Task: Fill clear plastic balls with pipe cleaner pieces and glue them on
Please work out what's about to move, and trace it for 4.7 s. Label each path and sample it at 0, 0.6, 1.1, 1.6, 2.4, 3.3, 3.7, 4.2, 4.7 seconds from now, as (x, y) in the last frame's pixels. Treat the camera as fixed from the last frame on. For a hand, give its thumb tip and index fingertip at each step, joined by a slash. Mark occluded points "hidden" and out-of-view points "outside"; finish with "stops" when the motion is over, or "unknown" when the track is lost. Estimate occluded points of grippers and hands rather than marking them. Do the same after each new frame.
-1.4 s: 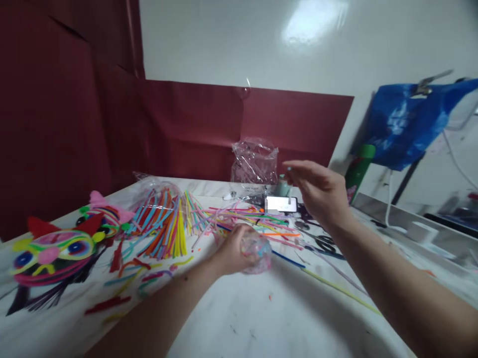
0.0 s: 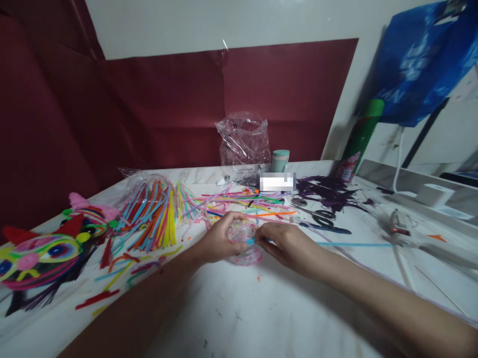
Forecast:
light blue pipe cleaner: (312, 244) (300, 239) (311, 243) (311, 244) (312, 246) (305, 238) (301, 236) (259, 233) (257, 236)
left hand: (246, 246)/(246, 220) (245, 247)/(245, 222) (249, 241)/(247, 222) (246, 247)/(246, 220) (249, 246)/(247, 220) (246, 244)/(246, 221) (248, 241)/(247, 221) (241, 229)/(248, 219) (244, 240)/(246, 217)
right hand: (260, 240)/(259, 248) (263, 239)/(261, 243) (264, 241)/(262, 245) (263, 241)/(261, 244) (262, 240)/(260, 243) (260, 238)/(260, 239) stops

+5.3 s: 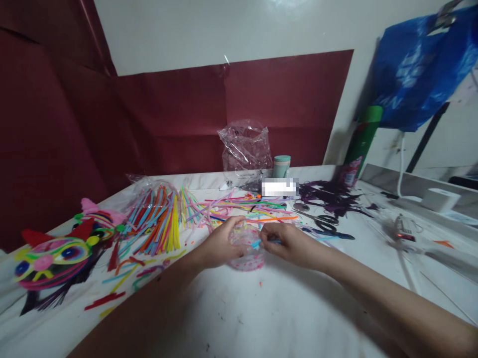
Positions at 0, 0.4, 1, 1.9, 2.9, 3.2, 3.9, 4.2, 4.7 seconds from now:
clear plastic ball: (246, 248) (246, 246) (244, 240) (248, 243) (243, 242) (244, 242) (245, 241) (241, 232) (243, 230)
light blue pipe cleaner: (259, 244) (261, 247) (265, 241) (268, 254) (252, 234) (266, 232) (267, 229) (257, 209) (262, 212)
left hand: (251, 250)/(246, 218) (249, 253)/(246, 218) (245, 247)/(240, 213) (248, 256)/(254, 224) (243, 230)/(240, 217) (244, 241)/(240, 216) (243, 238)/(240, 217) (233, 222)/(232, 210) (240, 232)/(235, 208)
right hand: (266, 244)/(268, 249) (264, 248)/(268, 249) (262, 253)/(253, 232) (260, 238)/(250, 233) (256, 242)/(248, 229) (262, 236)/(255, 228) (268, 228)/(264, 228) (260, 233)/(259, 226) (255, 233)/(254, 222)

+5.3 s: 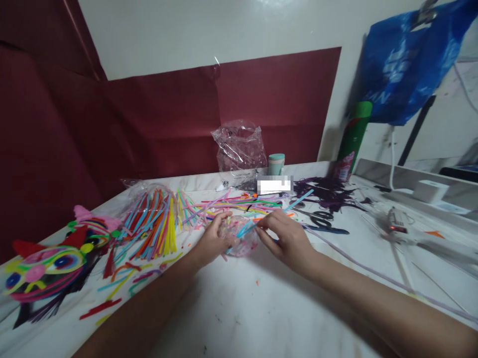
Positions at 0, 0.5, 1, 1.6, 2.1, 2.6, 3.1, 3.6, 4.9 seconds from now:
light blue pipe cleaner: (258, 224) (260, 231) (261, 236) (260, 237) (253, 235) stops
left hand: (239, 240)/(233, 214) (239, 245)/(235, 218) (242, 246)/(236, 221) (239, 252)/(237, 221) (239, 245)/(235, 219) (236, 241)/(233, 217) stops
right hand: (258, 228)/(256, 232) (254, 233)/(256, 236) (253, 239)/(255, 238) (253, 240)/(256, 241) (250, 243)/(252, 240) stops

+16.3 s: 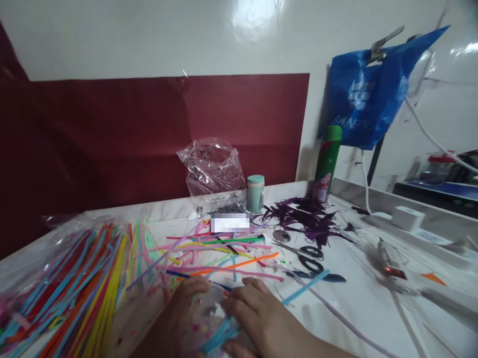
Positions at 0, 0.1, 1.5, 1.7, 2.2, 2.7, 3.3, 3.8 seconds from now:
clear plastic ball: (209, 323) (209, 319) (208, 336) (207, 338) (206, 344) stops
light blue pipe cleaner: (235, 328) (232, 328) (247, 323) (249, 325) (248, 334) (247, 327) (246, 331) (246, 330)
left hand: (203, 355)/(204, 292) (203, 354)/(203, 294) outside/(210, 293) outside/(211, 295) (212, 352)/(207, 297) outside/(207, 299) outside/(206, 300) outside/(209, 299)
right hand: (223, 355)/(217, 310) (221, 354)/(218, 310) (235, 329)/(237, 335) (234, 329)/(238, 332) (232, 340)/(234, 344) (233, 333)/(235, 340) (232, 339)/(234, 344) (234, 335)/(237, 342)

